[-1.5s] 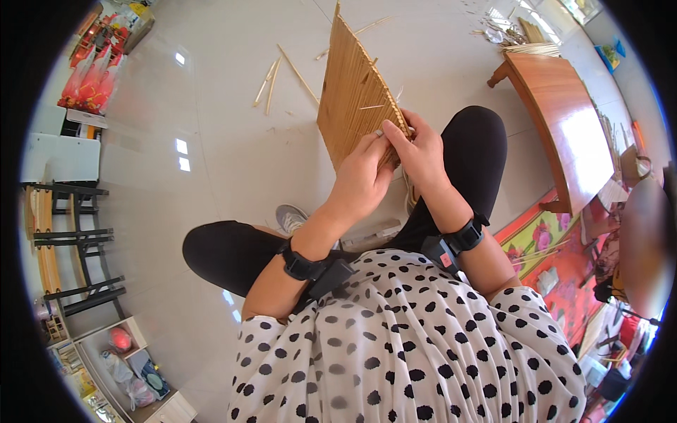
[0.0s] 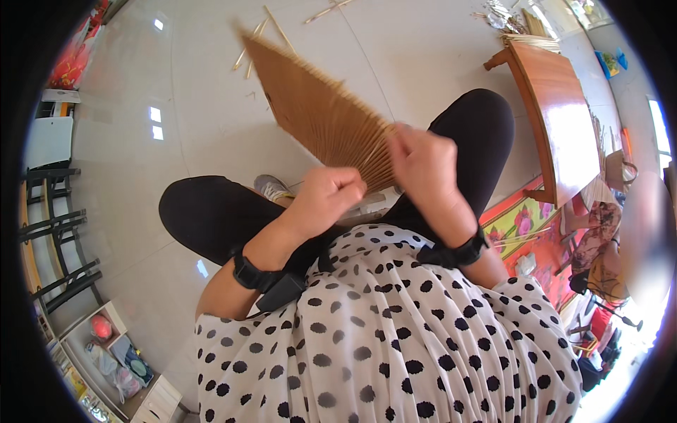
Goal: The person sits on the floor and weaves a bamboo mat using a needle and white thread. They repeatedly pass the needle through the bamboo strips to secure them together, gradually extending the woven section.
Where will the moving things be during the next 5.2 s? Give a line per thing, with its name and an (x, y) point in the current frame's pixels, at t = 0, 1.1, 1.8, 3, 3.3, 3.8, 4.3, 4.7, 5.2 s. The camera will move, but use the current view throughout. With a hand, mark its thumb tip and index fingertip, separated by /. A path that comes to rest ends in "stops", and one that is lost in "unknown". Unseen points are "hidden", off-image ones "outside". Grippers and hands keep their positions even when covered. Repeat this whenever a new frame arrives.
woven bamboo mat: (323, 118) (276, 143) (268, 148) (295, 125) (288, 119) (295, 123) (300, 112) (308, 117) (308, 114)
needle with white thread: hidden hidden (337, 154) (275, 155) (280, 145) (302, 146) (287, 197) (310, 148) (362, 130)
left hand: (359, 179)/(346, 199) (346, 165)/(341, 185) (338, 154)/(334, 179) (279, 155)/(281, 149) (283, 148)/(288, 139) (296, 161)/(305, 161) (284, 207)/(291, 211) (297, 141)/(303, 135) (353, 141)/(349, 140)
right hand: (390, 137)/(397, 137) (351, 149)/(353, 138) (344, 151)/(352, 150) (361, 125)/(365, 118) (356, 143)/(360, 131) (359, 156)/(363, 144) (358, 150)/(365, 133) (367, 134)/(371, 115) (375, 127)/(381, 116)

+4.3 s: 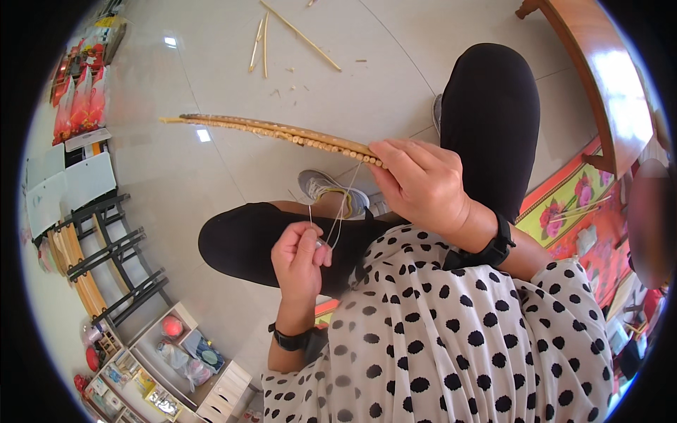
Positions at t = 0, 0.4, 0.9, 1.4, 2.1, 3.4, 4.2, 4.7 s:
woven bamboo mat: (296, 135) (312, 133) (315, 126) (317, 120) (308, 133) (304, 157) (296, 148) (303, 145)
needle with white thread: (311, 217) (307, 187) (373, 141) (377, 138) (364, 154) (355, 210) (364, 173) (372, 157)
left hand: (309, 229)/(318, 231) (291, 181)/(296, 174) (365, 155)/(360, 154) (369, 149)/(364, 146) (362, 168)/(352, 168) (347, 220)/(350, 209) (363, 190)/(365, 174) (372, 183)/(374, 148)
right hand: (375, 162)/(376, 145) (383, 140)/(383, 117) (392, 130)/(398, 113) (393, 128)/(401, 113) (380, 148)/(382, 131) (377, 206)/(377, 196) (378, 171)/(380, 158) (384, 144)/(384, 130)

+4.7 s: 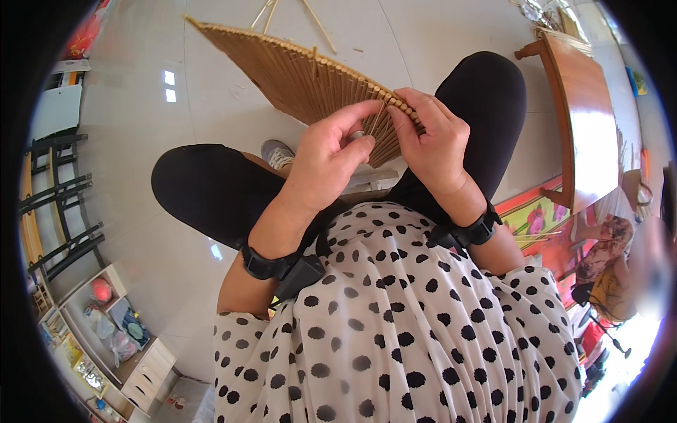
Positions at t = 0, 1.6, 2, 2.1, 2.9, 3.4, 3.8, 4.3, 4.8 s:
woven bamboo mat: (312, 87) (310, 84) (311, 83) (311, 83) (306, 83) (311, 79) (308, 73) (294, 78) (294, 90)
needle with white thread: (378, 116) (374, 107) (375, 108) (375, 108) (368, 120) (355, 128) (342, 135) (335, 141) (335, 141)
left hand: (373, 140)/(381, 109) (354, 126)/(361, 114) (356, 129)/(361, 119) (355, 129)/(361, 119) (352, 137)/(357, 129) (338, 148)/(338, 144) (327, 150)/(329, 147) (330, 141)/(328, 143) (315, 150)/(307, 151)

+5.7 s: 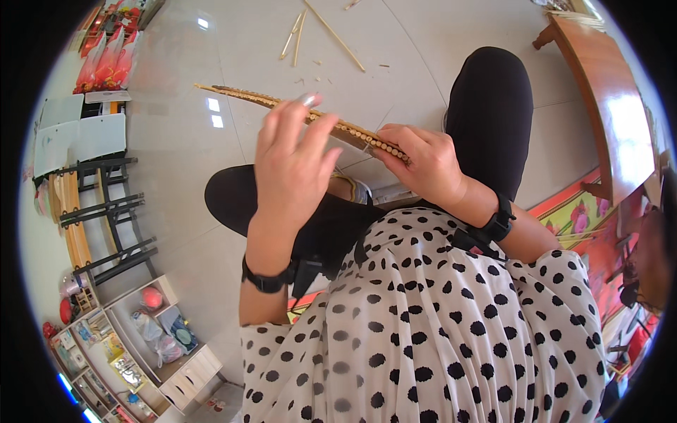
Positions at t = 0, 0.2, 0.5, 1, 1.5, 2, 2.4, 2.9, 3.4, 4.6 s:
woven bamboo mat: (323, 121) (306, 127) (333, 113) (365, 95) (397, 86) (392, 65) (391, 55) (386, 76) (379, 75) (351, 57)
needle with white thread: (366, 149) hidden hidden hidden hidden (423, 72) (390, 62) (279, 27) (214, 83) (344, 61)
left hand: (327, 142)/(327, 124) (335, 141)/(343, 130) (335, 141)/(344, 131) (353, 120)/(361, 112) (415, 113)/(414, 100) (417, 74)/(415, 73) (395, 66)/(394, 72) (288, 41)/(306, 48) (200, 82)/(218, 73) (339, 74)/(348, 76)
right hand: (379, 153)/(383, 138) (378, 155)/(382, 144) (385, 158)/(377, 145) (431, 184)/(435, 171) (447, 78)/(449, 98) (435, 54)/(440, 77) (430, 60)/(454, 81) (417, 63)/(441, 78) (416, 62)/(445, 78) (358, 81)/(360, 49)

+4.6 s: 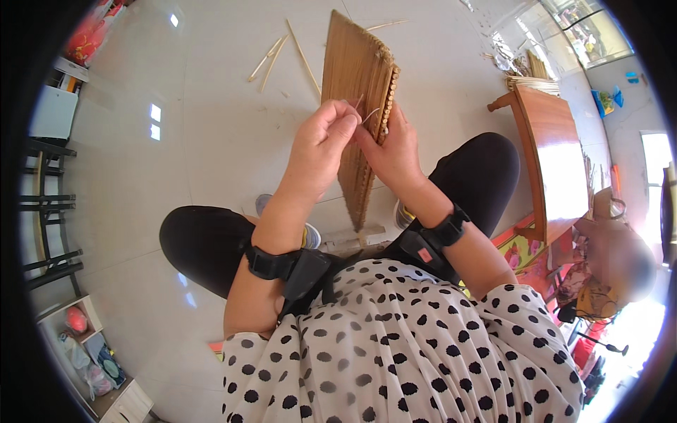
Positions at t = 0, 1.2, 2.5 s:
woven bamboo mat: (358, 100) (321, 108) (316, 100)
needle with white thread: (358, 105) (339, 113) (345, 113)
left hand: (349, 116)/(356, 120) (326, 134)/(324, 124) (324, 138)/(330, 123)
right hand: (357, 126)/(368, 95) (349, 127)/(350, 98) (356, 117)/(354, 92)

